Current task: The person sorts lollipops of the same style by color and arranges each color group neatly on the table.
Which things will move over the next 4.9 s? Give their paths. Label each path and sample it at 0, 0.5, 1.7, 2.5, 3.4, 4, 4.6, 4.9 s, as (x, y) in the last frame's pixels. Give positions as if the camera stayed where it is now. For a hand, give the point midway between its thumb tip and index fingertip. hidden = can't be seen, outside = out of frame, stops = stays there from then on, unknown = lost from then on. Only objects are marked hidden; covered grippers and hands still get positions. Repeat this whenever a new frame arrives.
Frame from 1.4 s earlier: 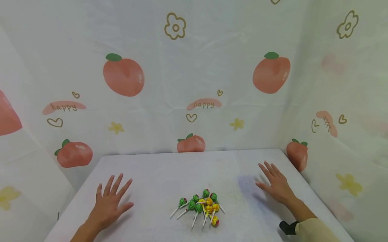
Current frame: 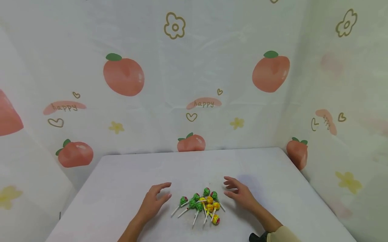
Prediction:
green lollipop: (182, 202) (182, 202) (183, 202) (183, 202) (176, 197) (160, 185) (154, 180) (154, 180)
left hand: (168, 191) (179, 196) (183, 202) (183, 202) (176, 196) (159, 184) (152, 179) (151, 179)
right hand: (222, 186) (213, 191) (209, 196) stops

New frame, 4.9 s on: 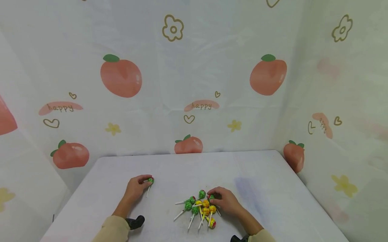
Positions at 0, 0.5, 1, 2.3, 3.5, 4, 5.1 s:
green lollipop: (212, 199) (211, 199) (214, 199) (214, 187) (199, 159) (193, 164) (168, 178)
right hand: (207, 200) (206, 200) (208, 198) (210, 186) (194, 160) (189, 164) (165, 179)

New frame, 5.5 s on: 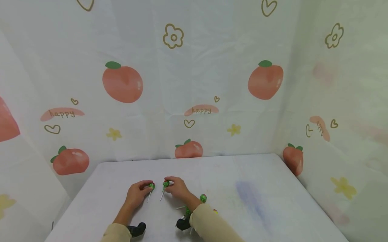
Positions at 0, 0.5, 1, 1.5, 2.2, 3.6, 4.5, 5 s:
right hand: (162, 186) (161, 187) (160, 189) (159, 189) (159, 188) (174, 179) (188, 194) (188, 202)

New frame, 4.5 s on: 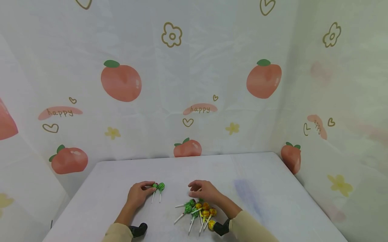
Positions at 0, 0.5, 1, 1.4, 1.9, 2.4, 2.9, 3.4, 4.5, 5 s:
green lollipop: (192, 202) (192, 202) (191, 201) (191, 200) (190, 194) (192, 185) (192, 177) (192, 174) (187, 177) (180, 179)
right hand: (186, 192) (187, 200) (187, 203) (187, 202) (187, 195) (190, 186) (190, 178) (188, 175) (184, 178) (178, 180)

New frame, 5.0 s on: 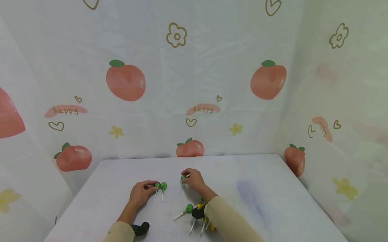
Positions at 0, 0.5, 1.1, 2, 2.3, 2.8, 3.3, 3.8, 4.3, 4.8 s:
green lollipop: (182, 179) (177, 183) (172, 186) stops
right hand: (180, 180) (175, 183) (170, 186) (167, 187) (167, 187) (167, 187) (167, 187) (168, 184) (171, 179) (176, 171)

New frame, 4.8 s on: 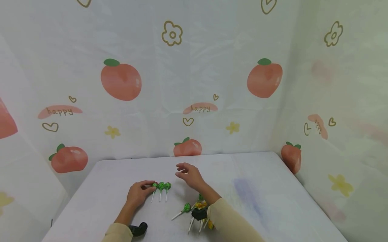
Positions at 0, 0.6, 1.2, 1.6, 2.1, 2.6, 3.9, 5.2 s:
green lollipop: (201, 198) (201, 198) (201, 198) (201, 198) (201, 198) (202, 195) (201, 194) (203, 190)
right hand: (174, 171) (184, 176) (193, 188) (196, 192) (197, 194) (197, 197) (198, 196) (200, 193)

